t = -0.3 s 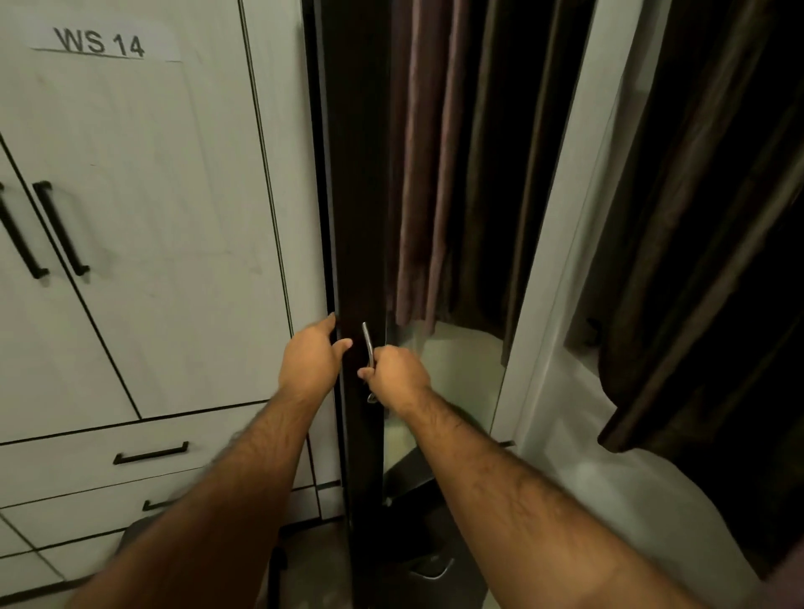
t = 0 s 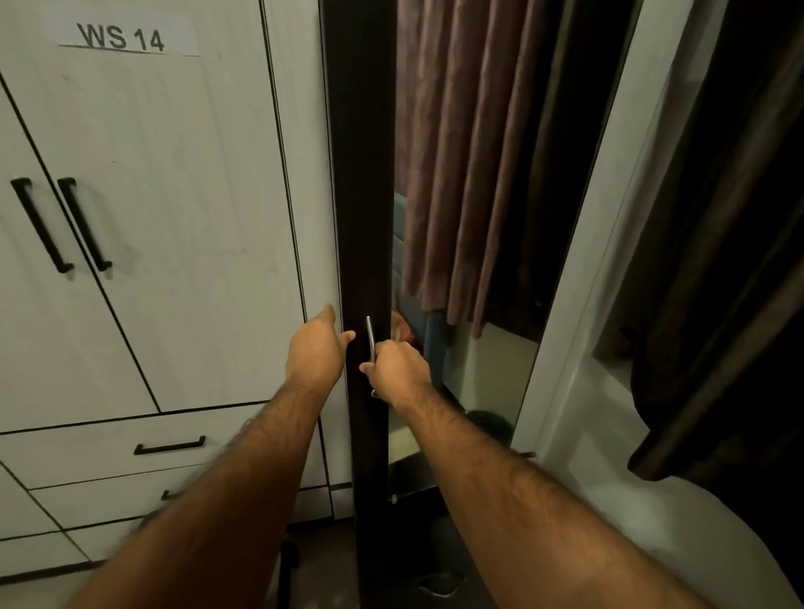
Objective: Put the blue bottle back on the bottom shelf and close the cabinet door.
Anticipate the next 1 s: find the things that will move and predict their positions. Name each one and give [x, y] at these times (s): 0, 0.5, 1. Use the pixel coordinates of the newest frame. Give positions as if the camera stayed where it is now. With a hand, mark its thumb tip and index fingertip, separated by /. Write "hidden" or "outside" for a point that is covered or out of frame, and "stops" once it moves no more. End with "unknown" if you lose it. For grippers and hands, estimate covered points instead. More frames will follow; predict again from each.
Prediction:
left hand: [351, 330]/[331, 312] [347, 310]/[337, 295] [346, 311]/[338, 303]
right hand: [359, 363]/[371, 362] [357, 340]/[371, 336] [358, 341]/[369, 338]

